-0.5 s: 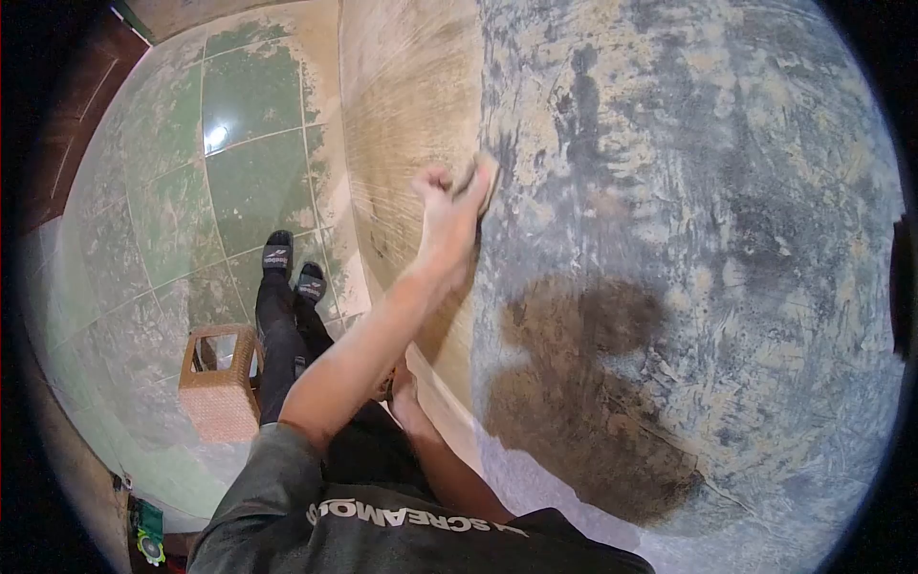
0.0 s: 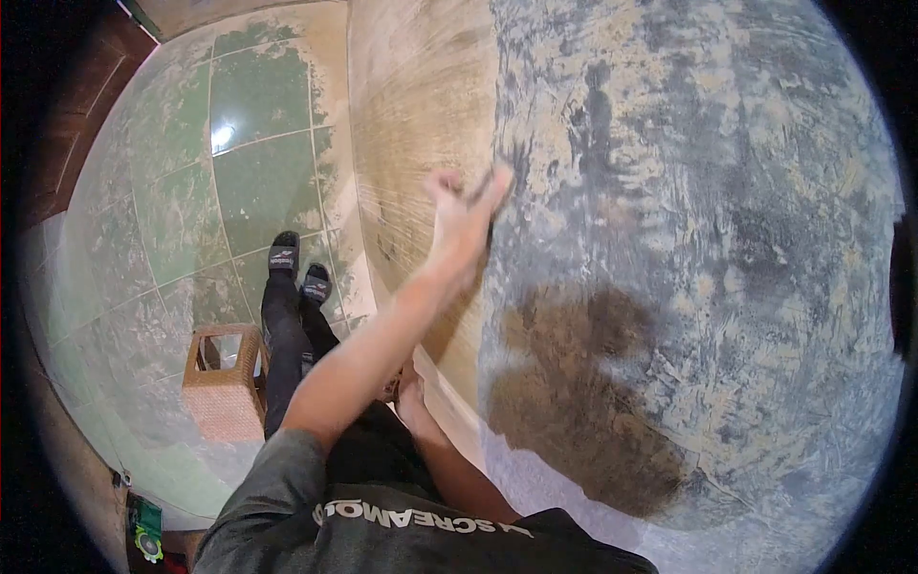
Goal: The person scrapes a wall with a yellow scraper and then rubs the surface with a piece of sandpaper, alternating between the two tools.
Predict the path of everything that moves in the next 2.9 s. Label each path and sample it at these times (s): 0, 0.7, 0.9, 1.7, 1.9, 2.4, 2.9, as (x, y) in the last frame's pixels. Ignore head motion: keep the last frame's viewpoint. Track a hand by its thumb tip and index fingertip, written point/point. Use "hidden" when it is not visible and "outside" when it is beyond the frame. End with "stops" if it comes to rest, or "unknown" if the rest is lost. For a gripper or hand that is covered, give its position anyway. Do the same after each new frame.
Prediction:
piece of sandpaper: (499, 184) (502, 237) (508, 184) (499, 200) (501, 228) (507, 182) (497, 163)
left hand: (496, 192)/(459, 191) (503, 217)/(466, 210) (504, 180)/(468, 176) (494, 194)/(458, 186) (501, 208)/(461, 198) (506, 174)/(464, 176) (493, 164)/(453, 153)

